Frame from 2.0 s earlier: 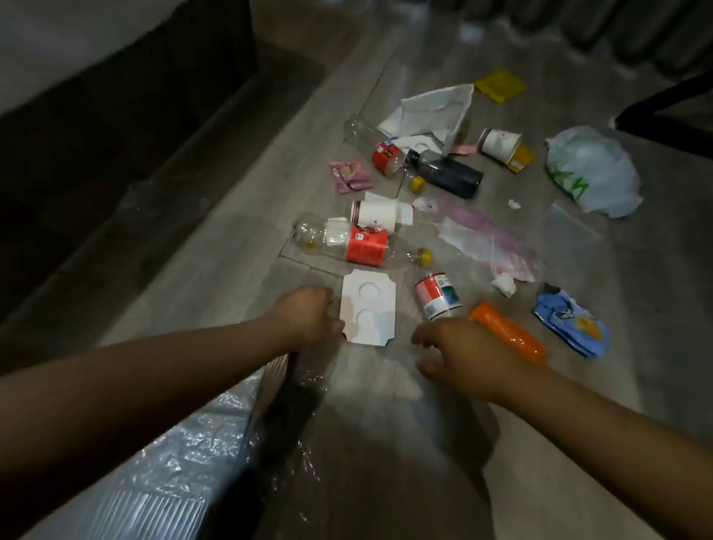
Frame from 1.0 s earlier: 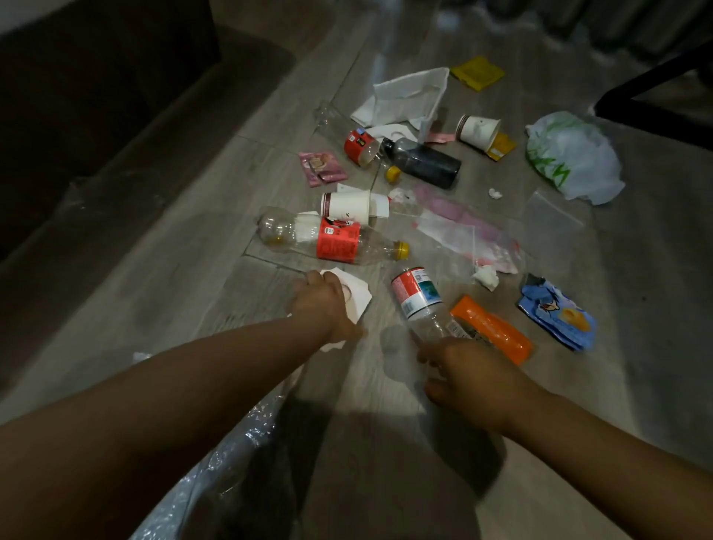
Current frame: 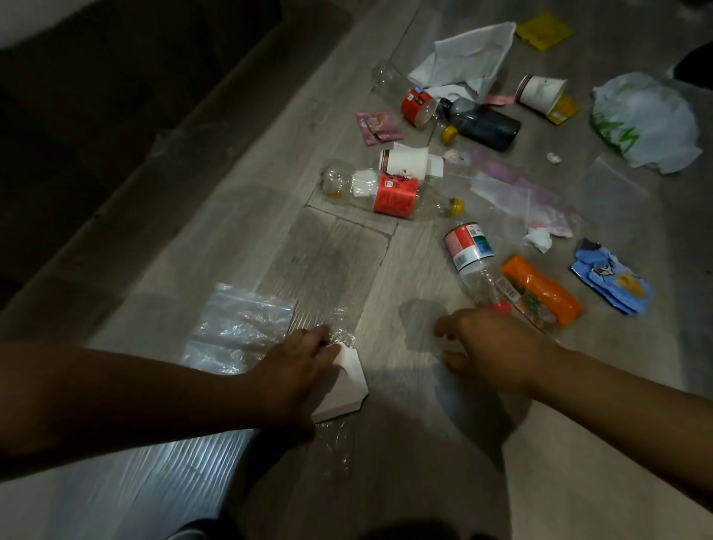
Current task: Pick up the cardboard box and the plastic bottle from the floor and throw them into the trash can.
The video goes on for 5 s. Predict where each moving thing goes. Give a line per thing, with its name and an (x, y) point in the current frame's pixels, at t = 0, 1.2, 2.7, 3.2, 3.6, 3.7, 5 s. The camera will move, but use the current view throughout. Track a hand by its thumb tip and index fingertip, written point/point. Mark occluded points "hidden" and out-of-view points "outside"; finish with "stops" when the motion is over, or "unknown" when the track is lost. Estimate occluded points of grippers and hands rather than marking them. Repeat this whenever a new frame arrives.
white cardboard tray with clear plastic wrap: (336, 383) (241, 352) (290, 332) (323, 224) outside hidden hidden
clear water bottle with red, white and green label: (476, 264) (476, 264) (464, 264) (468, 215) outside hidden hidden
left hand: (321, 430)/(344, 335) (243, 357)/(218, 338) (302, 347)/(279, 308) (332, 228)/(306, 203) outside unknown
right hand: (436, 349)/(423, 320) (403, 340)/(393, 314) (447, 290)/(473, 266) (461, 220)/(484, 207) unknown

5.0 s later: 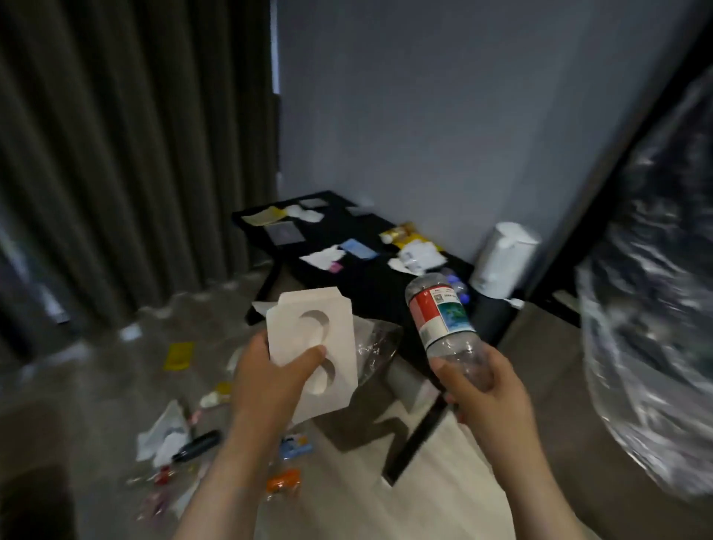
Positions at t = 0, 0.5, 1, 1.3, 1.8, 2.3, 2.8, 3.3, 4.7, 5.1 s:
white cardboard tray with clear plastic wrap: (313, 352) (676, 493) outside outside outside hidden hidden hidden outside outside
clear water bottle with red, white and green label: (448, 331) outside hidden hidden hidden hidden hidden hidden hidden outside
left hand: (322, 345)/(297, 326) outside unknown
right hand: (433, 365)/(455, 341) outside unknown

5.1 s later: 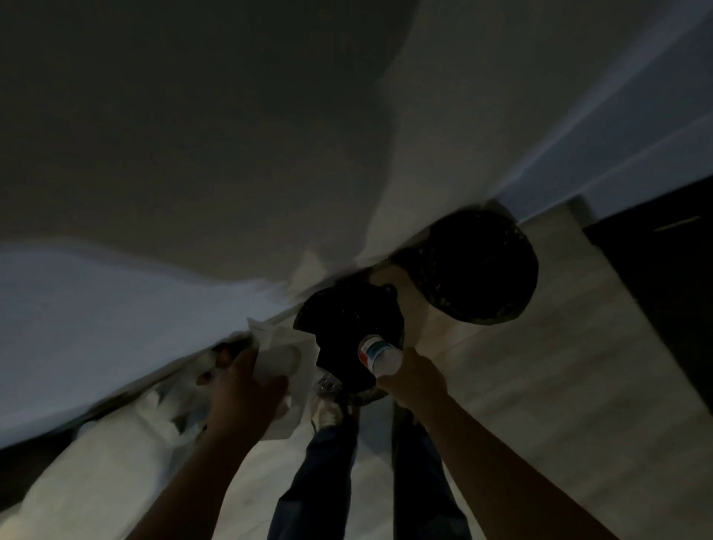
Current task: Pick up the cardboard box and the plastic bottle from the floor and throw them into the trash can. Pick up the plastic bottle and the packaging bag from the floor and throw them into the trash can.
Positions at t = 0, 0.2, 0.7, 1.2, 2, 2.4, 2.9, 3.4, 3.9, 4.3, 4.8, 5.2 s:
white cardboard tray with clear plastic wrap: (284, 382) (300, 375) (370, 342) (476, 272) (473, 286) (473, 286) hidden hidden hidden hidden hidden hidden
left hand: (280, 372)/(268, 350) (300, 365)/(290, 348) (382, 329)/(369, 313) (506, 266)/(481, 244) (506, 358)/(489, 328) (554, 501)/(501, 423) unknown
right hand: (377, 376)/(398, 357) (384, 368)/(393, 360) (455, 377)/(464, 374) (534, 376)/(537, 369) (594, 388)/(593, 355) (668, 465)/(627, 389) unknown

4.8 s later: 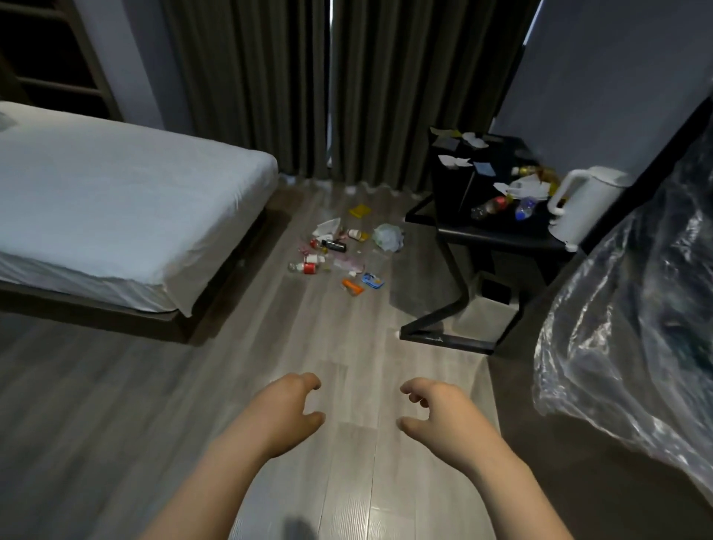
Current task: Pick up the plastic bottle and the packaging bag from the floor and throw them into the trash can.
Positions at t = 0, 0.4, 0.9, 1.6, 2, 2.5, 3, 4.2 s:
left hand: (326, 406)/(323, 373) (323, 290)/(320, 276) (326, 219)/(323, 212) (305, 170)/(305, 169) (319, 161)/(319, 161) (336, 179)/(337, 180) (336, 231)/(337, 232) (337, 263)/(340, 262)
right hand: (397, 415)/(397, 381) (377, 298)/(380, 283) (368, 224)/(369, 217) (337, 180)/(341, 177) (351, 173)/(353, 172) (365, 185)/(369, 185) (360, 240)/(367, 239) (367, 271)/(371, 269)

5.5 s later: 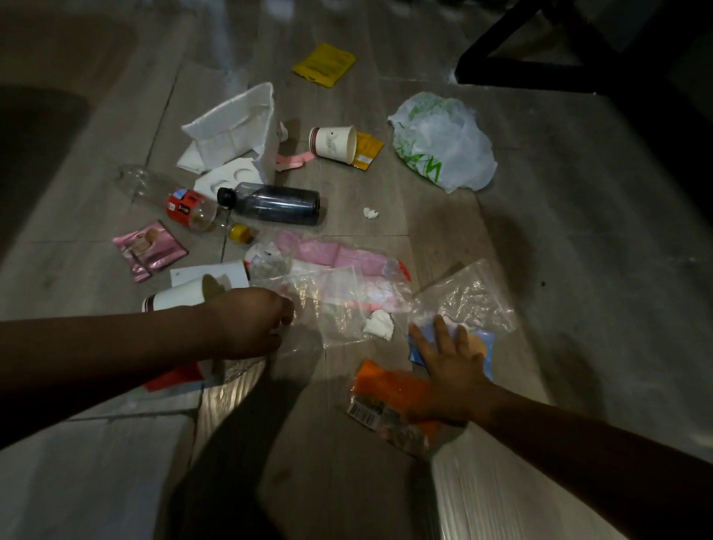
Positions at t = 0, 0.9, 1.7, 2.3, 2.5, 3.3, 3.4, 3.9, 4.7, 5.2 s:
large clear cola bottle with red label and yellow cap: (174, 375) (174, 375) (174, 375) (200, 364) (226, 332) hidden hidden hidden hidden hidden
orange and clear snack wrapper: (393, 404) (394, 374) (415, 337) (421, 296) (433, 245) hidden hidden hidden hidden hidden
blue snack wrapper: (453, 346) (453, 350) (453, 364) (452, 377) (449, 335) hidden hidden hidden hidden hidden
small clear zip bag: (466, 301) (469, 309) (468, 334) hidden hidden hidden hidden hidden hidden hidden
left hand: (292, 326)/(301, 309) (279, 336)/(288, 319) (255, 350)/(263, 316) (263, 350)/(274, 310) (291, 308)/(289, 266) unknown
right hand: (402, 413)/(413, 321) (392, 413)/(411, 322) (414, 370)/(412, 334) (404, 326)/(413, 293) (408, 275)/(418, 243) unknown

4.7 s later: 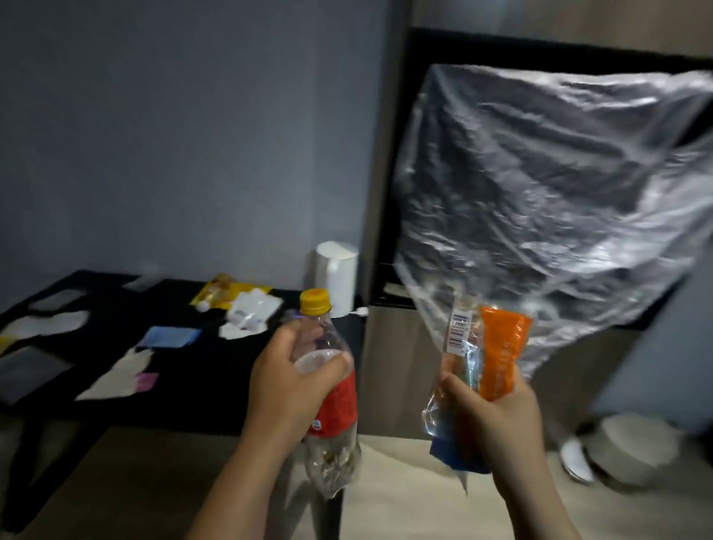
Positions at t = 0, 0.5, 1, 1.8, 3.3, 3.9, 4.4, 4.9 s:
large clear cola bottle with red label and yellow cap: (328, 394) outside outside outside outside outside outside outside
orange and clear snack wrapper: (483, 360) outside outside outside outside outside outside outside
blue snack wrapper: (457, 449) outside outside outside outside outside outside outside
left hand: (351, 360)/(331, 327) outside outside outside outside outside outside outside
right hand: (442, 379)/(461, 368) outside outside outside outside outside outside outside

